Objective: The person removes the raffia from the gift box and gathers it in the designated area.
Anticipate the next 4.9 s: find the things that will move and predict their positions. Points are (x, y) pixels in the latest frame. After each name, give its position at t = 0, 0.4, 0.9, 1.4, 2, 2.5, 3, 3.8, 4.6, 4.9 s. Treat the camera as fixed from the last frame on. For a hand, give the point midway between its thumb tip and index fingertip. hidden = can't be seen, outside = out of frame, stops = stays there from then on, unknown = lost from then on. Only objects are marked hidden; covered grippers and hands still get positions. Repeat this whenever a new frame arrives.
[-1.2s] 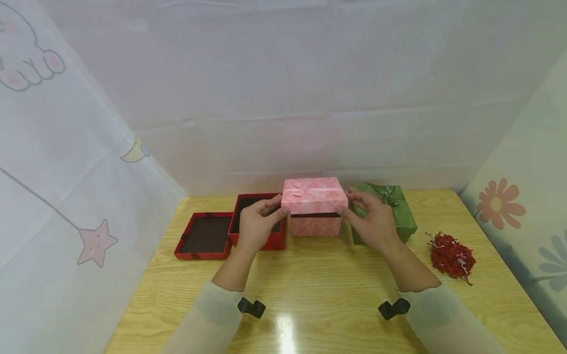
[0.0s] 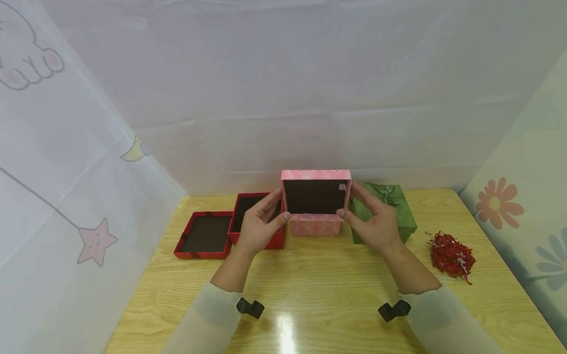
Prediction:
pink gift box lid with bow: (316, 194) (316, 196) (315, 198) (314, 199) (311, 200) (310, 202) (306, 206) (289, 214) (266, 227) (257, 233)
left hand: (278, 202) (277, 202) (278, 205) (277, 208) (274, 212) (273, 214) (269, 219) (251, 229) (228, 244) (220, 252)
right hand: (338, 199) (338, 202) (338, 203) (338, 208) (334, 215) (332, 217) (327, 222) (311, 231) (288, 242) (281, 248)

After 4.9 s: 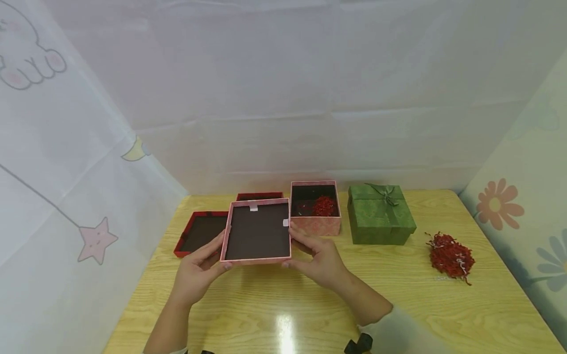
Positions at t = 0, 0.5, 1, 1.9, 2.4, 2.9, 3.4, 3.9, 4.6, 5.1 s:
pink gift box lid with bow: (257, 232) (243, 240) (229, 249) (210, 271) (204, 281) (202, 289) (204, 288) (205, 282) (206, 276) (206, 276)
left hand: (220, 251) (204, 260) (189, 270) (170, 287) (165, 296) (163, 304) (166, 301) (169, 296) (170, 291) (167, 288)
right hand: (280, 247) (267, 258) (253, 268) (232, 288) (225, 297) (221, 303) (220, 302) (221, 296) (222, 292) (225, 289)

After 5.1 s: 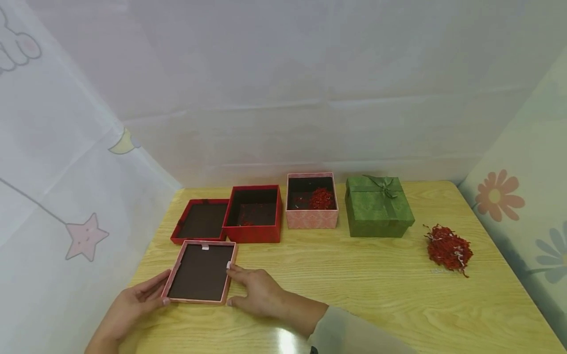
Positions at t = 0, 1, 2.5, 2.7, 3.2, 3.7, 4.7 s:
left hand: (161, 285) (174, 263) (240, 227) (248, 222) (266, 212) (277, 205) (287, 202)
right hand: (220, 285) (239, 271) (292, 228) (297, 222) (309, 203) (312, 196) (307, 196)

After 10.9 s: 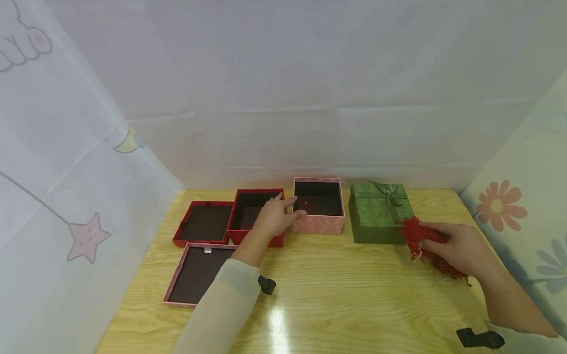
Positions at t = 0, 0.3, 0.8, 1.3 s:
small clump of red raffia: (418, 237) (425, 242) (433, 252) (431, 258)
right hand: (411, 234) (419, 240) (428, 249) (423, 256)

